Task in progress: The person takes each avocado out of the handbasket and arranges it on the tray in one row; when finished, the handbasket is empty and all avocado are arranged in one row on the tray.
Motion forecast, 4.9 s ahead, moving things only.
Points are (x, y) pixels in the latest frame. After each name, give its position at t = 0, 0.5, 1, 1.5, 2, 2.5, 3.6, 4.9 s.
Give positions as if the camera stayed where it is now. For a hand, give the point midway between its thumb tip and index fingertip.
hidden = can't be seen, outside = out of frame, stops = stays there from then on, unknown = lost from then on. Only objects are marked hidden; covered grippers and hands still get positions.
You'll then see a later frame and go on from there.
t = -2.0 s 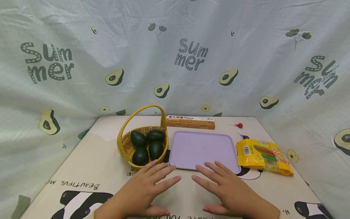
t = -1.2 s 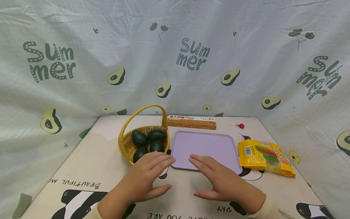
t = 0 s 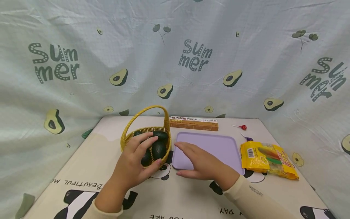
dark green avocado: (160, 136) (160, 136) (160, 136) (160, 136) (160, 136) (160, 136) (160, 136) (153, 140)
left hand: (156, 148) (147, 140) (138, 137) (130, 134) (126, 135) (124, 137) (122, 142) (122, 141)
right hand: (173, 158) (168, 149) (165, 139) (162, 131) (160, 125) (156, 124) (149, 126) (148, 134)

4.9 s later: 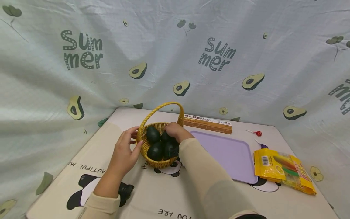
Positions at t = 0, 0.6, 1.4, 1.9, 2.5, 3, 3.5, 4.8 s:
dark green avocado: (168, 136) (168, 138) (166, 130) (169, 129) (174, 130) (181, 132) (190, 134) (193, 143)
right hand: (162, 130) (161, 132) (158, 127) (161, 129) (167, 129) (175, 130) (184, 132) (186, 141)

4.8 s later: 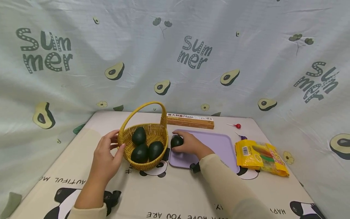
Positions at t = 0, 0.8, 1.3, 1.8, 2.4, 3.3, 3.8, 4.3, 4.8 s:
dark green avocado: (155, 150) (155, 150) (155, 150) (155, 150) (152, 150) (148, 147) (143, 145) (144, 138) (153, 129)
right hand: (170, 141) (164, 135) (152, 139) (147, 146) (146, 150) (141, 148) (138, 147) (136, 140) (145, 131)

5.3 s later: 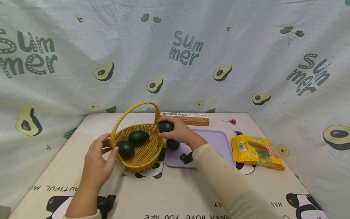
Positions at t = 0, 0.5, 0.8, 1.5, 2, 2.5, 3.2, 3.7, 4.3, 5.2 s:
dark green avocado: (166, 127) (178, 127) (183, 129) (188, 137) (187, 141) stops
right hand: (156, 128) (168, 127) (174, 127) (183, 137) (182, 141) (181, 142) (183, 138) (174, 134) (162, 129) (145, 129)

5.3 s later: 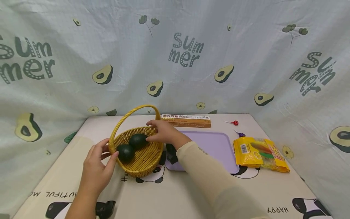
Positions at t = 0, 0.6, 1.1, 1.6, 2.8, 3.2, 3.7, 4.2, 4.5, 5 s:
dark green avocado: (138, 141) (138, 141) (137, 141) (136, 141) (137, 137) (139, 131) (143, 128) (150, 128) (157, 130) (170, 131)
right hand: (144, 133) (137, 134) (135, 133) (133, 137) (131, 135) (135, 129) (135, 123) (141, 124) (149, 126) (162, 129)

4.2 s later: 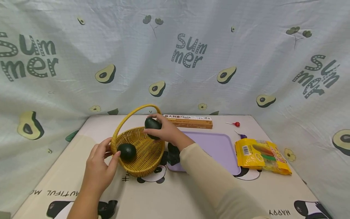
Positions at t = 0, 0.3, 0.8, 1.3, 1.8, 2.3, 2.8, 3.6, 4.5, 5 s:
dark green avocado: (153, 128) (160, 130) (173, 131) (186, 133) (196, 134) (202, 139) (203, 144) (204, 148) (203, 152) (203, 152)
right hand: (143, 124) (152, 126) (164, 130) (179, 128) (189, 132) (195, 137) (198, 140) (198, 145) (194, 137) (181, 134)

